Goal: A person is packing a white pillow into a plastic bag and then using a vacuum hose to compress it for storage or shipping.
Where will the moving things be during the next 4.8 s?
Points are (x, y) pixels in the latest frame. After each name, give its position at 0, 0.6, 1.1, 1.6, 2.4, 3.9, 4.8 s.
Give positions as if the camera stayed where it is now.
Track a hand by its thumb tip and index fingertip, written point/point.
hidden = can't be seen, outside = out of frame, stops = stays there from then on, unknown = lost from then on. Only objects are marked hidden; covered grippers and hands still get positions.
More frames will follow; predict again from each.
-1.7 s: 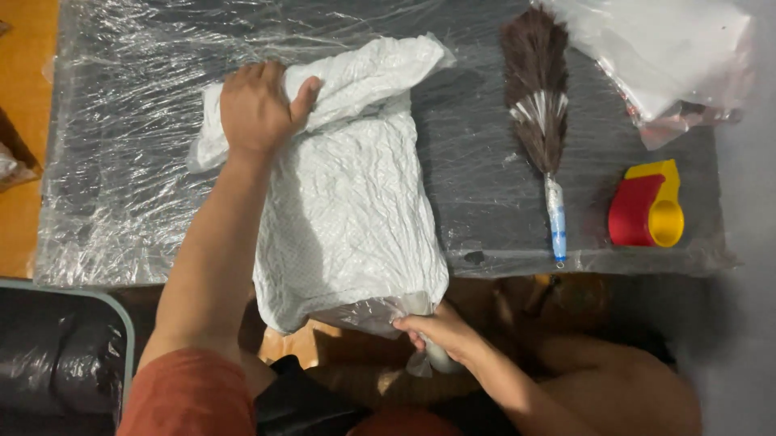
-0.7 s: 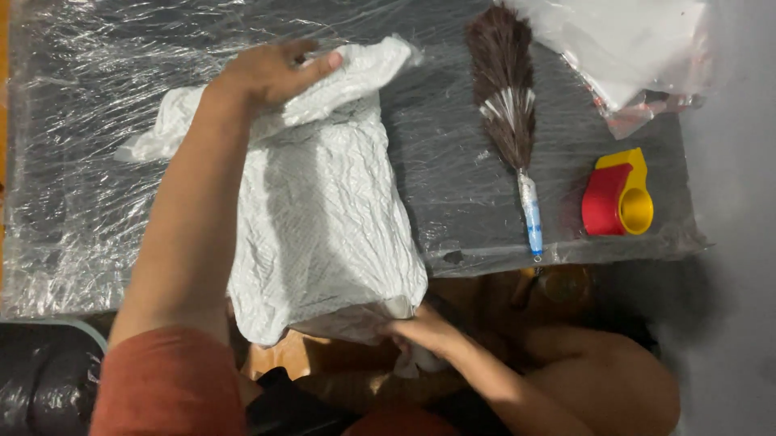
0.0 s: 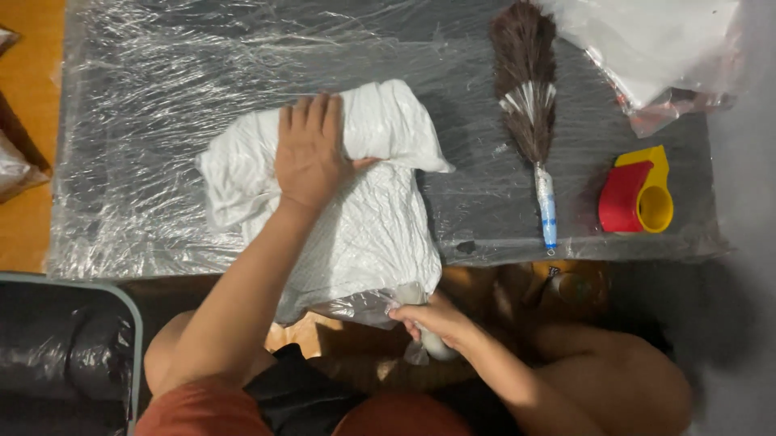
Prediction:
white pillow in clear plastic bag: (346, 188) (338, 210) (346, 215) (338, 219) (340, 214) (356, 189) (363, 167)
vacuum hose with grey nozzle: (433, 342) (433, 339) (434, 341) (433, 340) (431, 341) (438, 326) (432, 321)
left hand: (380, 162)/(337, 94) (375, 214)/(354, 171) (376, 226)/(348, 153) (382, 230)/(353, 186) (367, 234)/(361, 178) (376, 170)/(386, 160) (396, 173)/(385, 77)
right hand: (391, 313)/(401, 315) (396, 312)/(402, 309) (398, 311)/(401, 312) (395, 309)/(402, 311) (394, 310)/(400, 306) (403, 288)/(406, 290) (397, 282)/(406, 291)

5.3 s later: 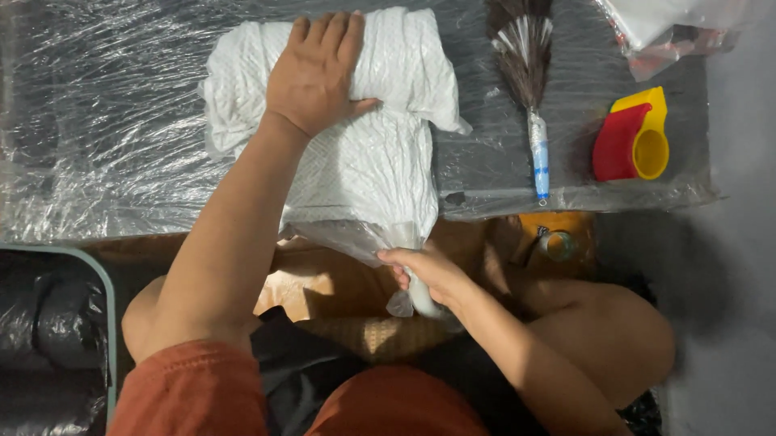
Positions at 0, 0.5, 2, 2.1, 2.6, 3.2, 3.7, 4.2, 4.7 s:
white pillow in clear plastic bag: (346, 121) (335, 114) (345, 128) (345, 128) (342, 125) (341, 93) (352, 104) (347, 113) (340, 111)
vacuum hose with grey nozzle: (420, 291) (410, 286) (398, 291) (398, 292) (398, 292) (406, 309) (332, 304) (401, 263) (428, 251)
left hand: (372, 99)/(352, 9) (381, 121)/(324, 49) (432, 325)/(424, 326) (432, 326)/(422, 326) (431, 344)/(423, 329) (434, 382)/(422, 363) (331, 329)/(341, 320) (374, 259)/(389, 261) (448, 228)/(451, 227)
right hand: (384, 256)/(389, 262) (376, 251)/(379, 256) (375, 231)/(379, 236) (375, 230)/(380, 236) (381, 231)/(375, 233) (399, 199)/(402, 206) (427, 236)/(419, 218) (450, 236)/(458, 236) (442, 242)/(455, 241)

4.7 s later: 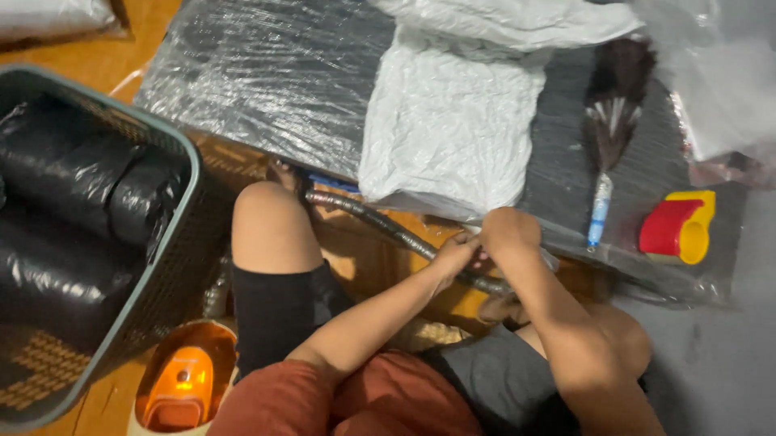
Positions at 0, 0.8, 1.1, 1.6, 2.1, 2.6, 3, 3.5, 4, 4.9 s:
white pillow in clear plastic bag: (458, 97) (427, 119) (429, 126) (440, 111) (465, 92) (470, 92) (461, 94) (493, 61) (535, 72) outside
vacuum hose with grey nozzle: (449, 260) (422, 251) stops
left hand: (483, 238)/(483, 240) (156, 371)/(137, 387) (179, 428)/(168, 434) outside (200, 295)/(184, 309) (401, 125)/(371, 135) (418, 116)/(399, 132) (569, 192)/(589, 134) (527, 169)/(542, 154) (530, 168)/(519, 74)
right hand: (493, 229)/(499, 236) (486, 217)/(498, 218) (493, 218)/(509, 216) (492, 218)/(506, 220) (499, 227)/(505, 233) (513, 220)/(503, 231) (524, 215)/(512, 227) (485, 222)/(488, 221) (445, 225)/(455, 236) (493, 196)/(495, 207)

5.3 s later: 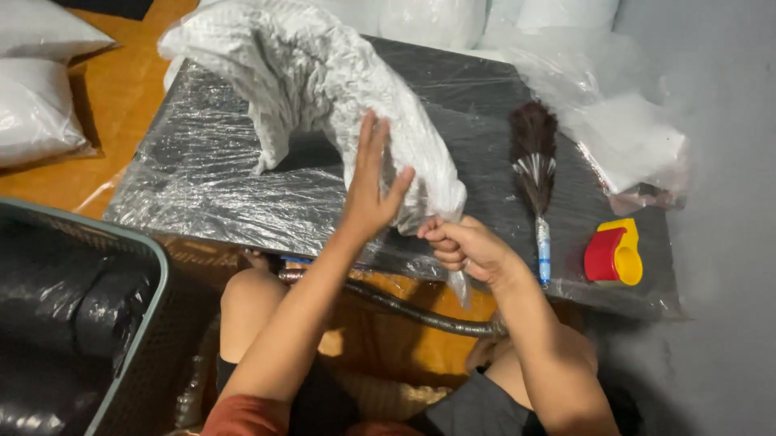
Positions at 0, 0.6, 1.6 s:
white pillow in clear plastic bag: (333, 85) (415, 112) (401, 140)
left hand: (422, 179)/(391, 121) (384, 166)/(350, 175) (327, 215)/(316, 227)
right hand: (431, 233)/(434, 235) (464, 215)/(478, 214) (444, 247)/(442, 249)

